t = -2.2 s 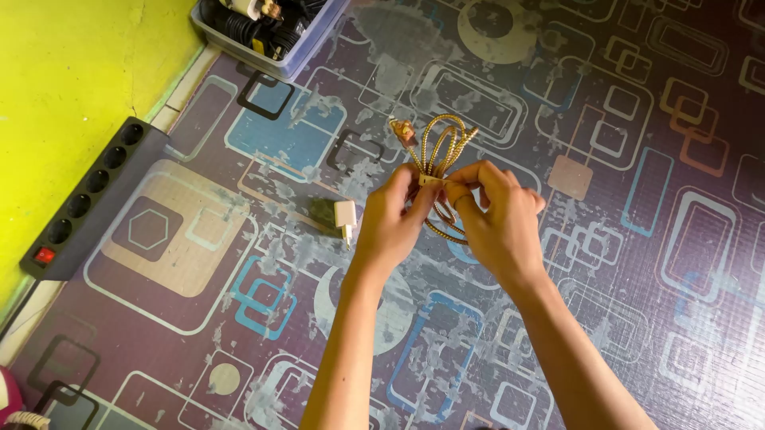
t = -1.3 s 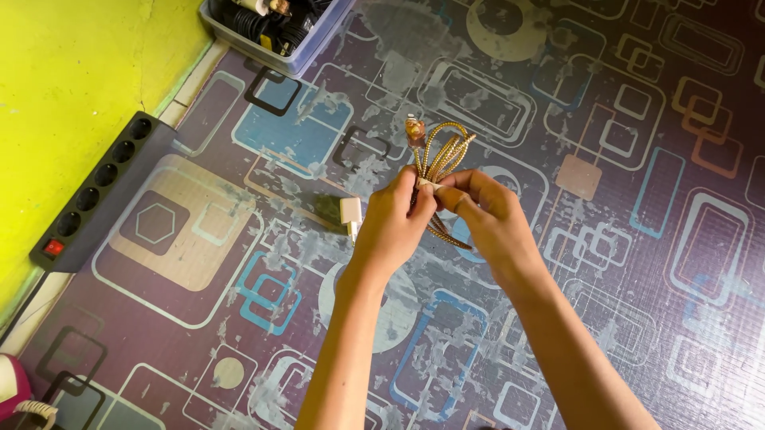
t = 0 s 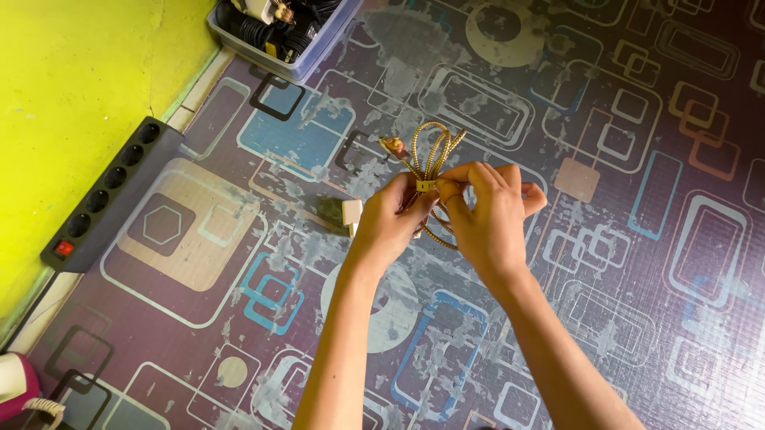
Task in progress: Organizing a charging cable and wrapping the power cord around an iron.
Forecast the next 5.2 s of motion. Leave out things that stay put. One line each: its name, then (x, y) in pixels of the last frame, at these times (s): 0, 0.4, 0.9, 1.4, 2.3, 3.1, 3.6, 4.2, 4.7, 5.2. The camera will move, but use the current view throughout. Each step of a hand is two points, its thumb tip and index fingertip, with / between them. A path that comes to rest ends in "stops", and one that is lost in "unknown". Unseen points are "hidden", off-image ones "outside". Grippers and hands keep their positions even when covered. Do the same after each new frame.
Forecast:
gold braided charging cable: (427, 182) (421, 176) (422, 184) (417, 193) (411, 199) (400, 187) (400, 185) (394, 190) (392, 197) (388, 201)
left hand: (435, 194)/(428, 194) (427, 184)/(427, 189) (427, 192)/(431, 192) (417, 203)/(421, 201) (409, 207)/(402, 199) (397, 192)/(395, 182) (399, 194)/(401, 185) (395, 201)/(397, 192) (399, 210)/(402, 189) (395, 213)/(397, 210)
right hand: (445, 184)/(445, 183) (443, 186)/(440, 182) (443, 185)/(440, 181) (437, 197)/(429, 191) (421, 209)/(419, 208) (416, 197)/(407, 196) (420, 195)/(411, 193) (420, 198)/(408, 196) (420, 202)/(414, 200) (415, 201)/(408, 196)

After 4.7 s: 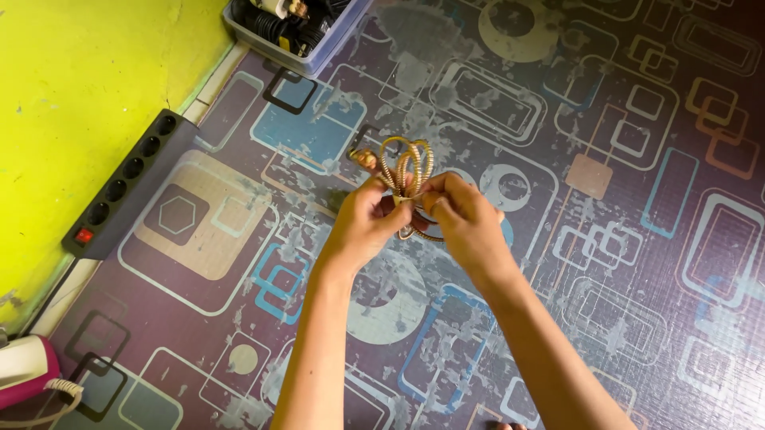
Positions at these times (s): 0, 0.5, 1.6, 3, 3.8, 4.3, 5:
gold braided charging cable: (404, 191) (400, 195) (400, 180) (439, 163) (443, 168) (438, 175) (447, 152)
left hand: (411, 205)/(415, 184) (407, 208)/(409, 205) (413, 188)/(416, 187) (429, 167)/(414, 145) (427, 168)/(422, 161) (432, 177)/(424, 152) (436, 161)/(428, 155)
right hand: (433, 197)/(426, 195) (428, 196)/(420, 191) (425, 191)/(424, 176) (454, 178)/(448, 173) (456, 179)/(450, 178) (455, 185)/(447, 182) (458, 167)/(449, 165)

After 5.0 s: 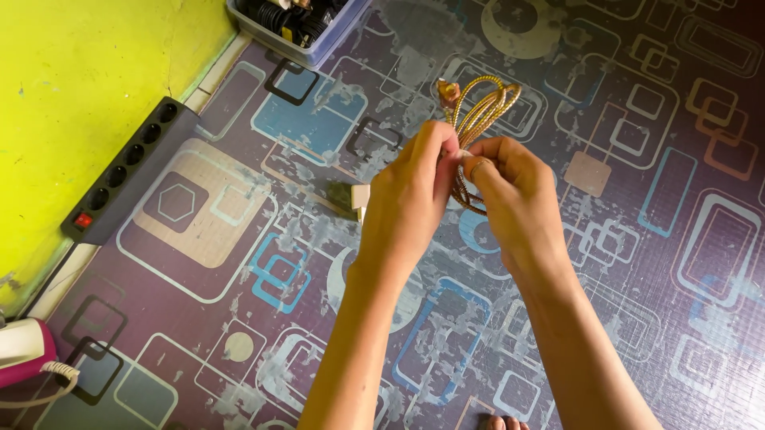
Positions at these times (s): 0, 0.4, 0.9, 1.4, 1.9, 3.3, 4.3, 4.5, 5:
gold braided charging cable: (465, 143) (499, 133) (484, 133) (443, 144) (431, 167) (433, 173) (418, 176) (418, 175) (431, 171)
left hand: (455, 152)/(446, 145) (484, 136)/(486, 118) (469, 159)/(469, 148) (446, 164)/(436, 159) (429, 173)/(422, 172) (428, 176)/(433, 168) (419, 168)/(419, 170) (421, 166)/(418, 177) (428, 170)/(429, 173)
right hand: (475, 160)/(466, 158) (507, 151)/(506, 153) (485, 151)/(480, 152) (457, 174)/(455, 165) (448, 188)/(439, 175) (445, 184)/(447, 176) (429, 181)/(440, 171) (433, 178)/(445, 172) (438, 181)/(449, 173)

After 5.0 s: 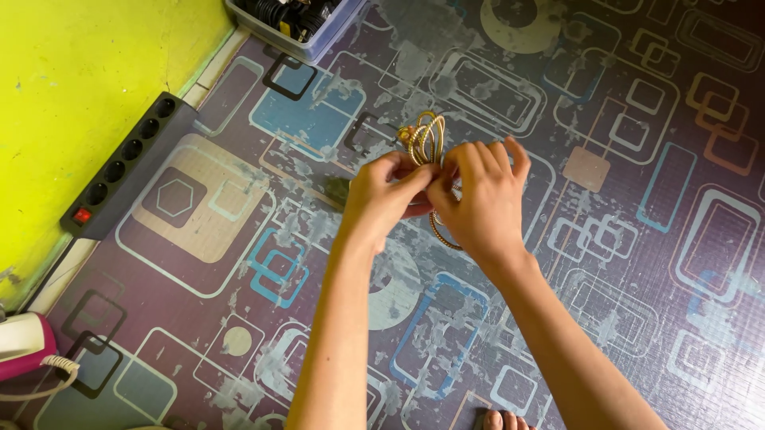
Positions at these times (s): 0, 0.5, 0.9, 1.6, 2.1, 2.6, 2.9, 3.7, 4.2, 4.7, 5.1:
gold braided charging cable: (432, 167) (422, 167) (423, 166) (424, 170) (421, 163) (422, 169) (422, 167) (418, 156) (413, 164) (412, 168) (398, 159)
left hand: (429, 166)/(430, 170) (424, 164)/(427, 161) (426, 165)/(425, 162) (424, 168)/(425, 165) (420, 161)/(418, 156) (425, 174)/(421, 164) (422, 172)/(418, 157) (422, 165)/(413, 148) (410, 170)/(410, 150) (422, 179)/(419, 154) (400, 160)/(402, 136)
right hand: (439, 177)/(450, 170) (440, 182)/(441, 163) (438, 183)/(441, 166) (439, 192)/(435, 171) (432, 187)/(435, 161) (433, 188)/(439, 168) (431, 190)/(436, 169) (435, 166)/(436, 153) (447, 158)/(438, 152) (435, 168)/(431, 160) (426, 168)/(418, 169)

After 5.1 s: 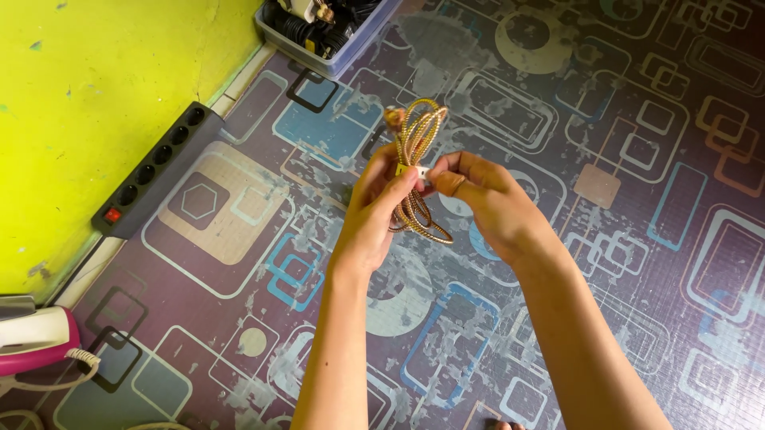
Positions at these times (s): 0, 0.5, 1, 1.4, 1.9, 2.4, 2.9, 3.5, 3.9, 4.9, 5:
gold braided charging cable: (412, 171) (409, 179) (351, 164) (353, 134) (380, 56) (349, 23) outside outside stops
white USB charger plug: hidden hidden (393, 201) (393, 201) (393, 201) (393, 201) (393, 201) (393, 201) (393, 201) outside outside
left hand: (414, 172)/(415, 149) (413, 185)/(412, 170) (360, 172)/(360, 174) (348, 137)/(358, 148) (366, 60)/(378, 71) (335, 34)/(336, 29) (370, 111)/(353, 88) (371, 111)/(354, 90) (343, 160)/(348, 147) (387, 132)/(381, 117) (384, 130)/(378, 119)
right hand: (438, 180)/(430, 181) (417, 166)/(404, 159) (350, 132)/(352, 136) (350, 102)/(353, 105) (367, 19)/(365, 30) (353, 34)/(341, 37) outside outside (412, 187)/(388, 180) outside outside

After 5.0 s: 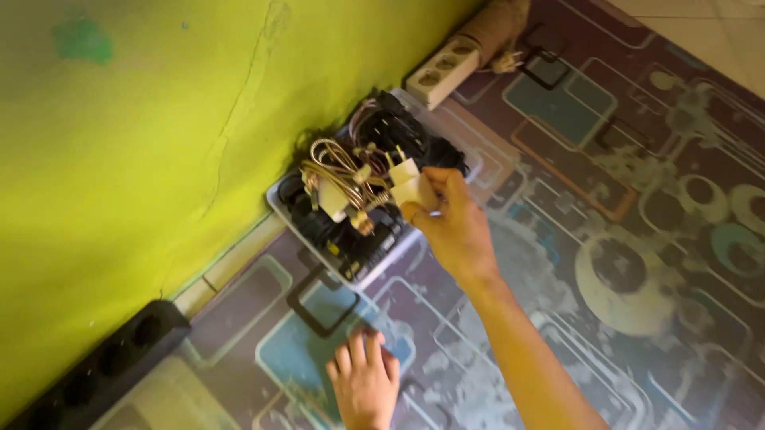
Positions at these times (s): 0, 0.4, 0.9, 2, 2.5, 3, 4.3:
white USB charger plug: (411, 188) (354, 150) (345, 132) stops
left hand: (382, 350)/(377, 337) (374, 353)/(366, 340) (382, 346)/(372, 326) outside outside outside outside/(261, 424)
right hand: (406, 210)/(421, 172) (352, 164)/(365, 139) (360, 171)/(373, 134) outside outside outside outside/(486, 427)

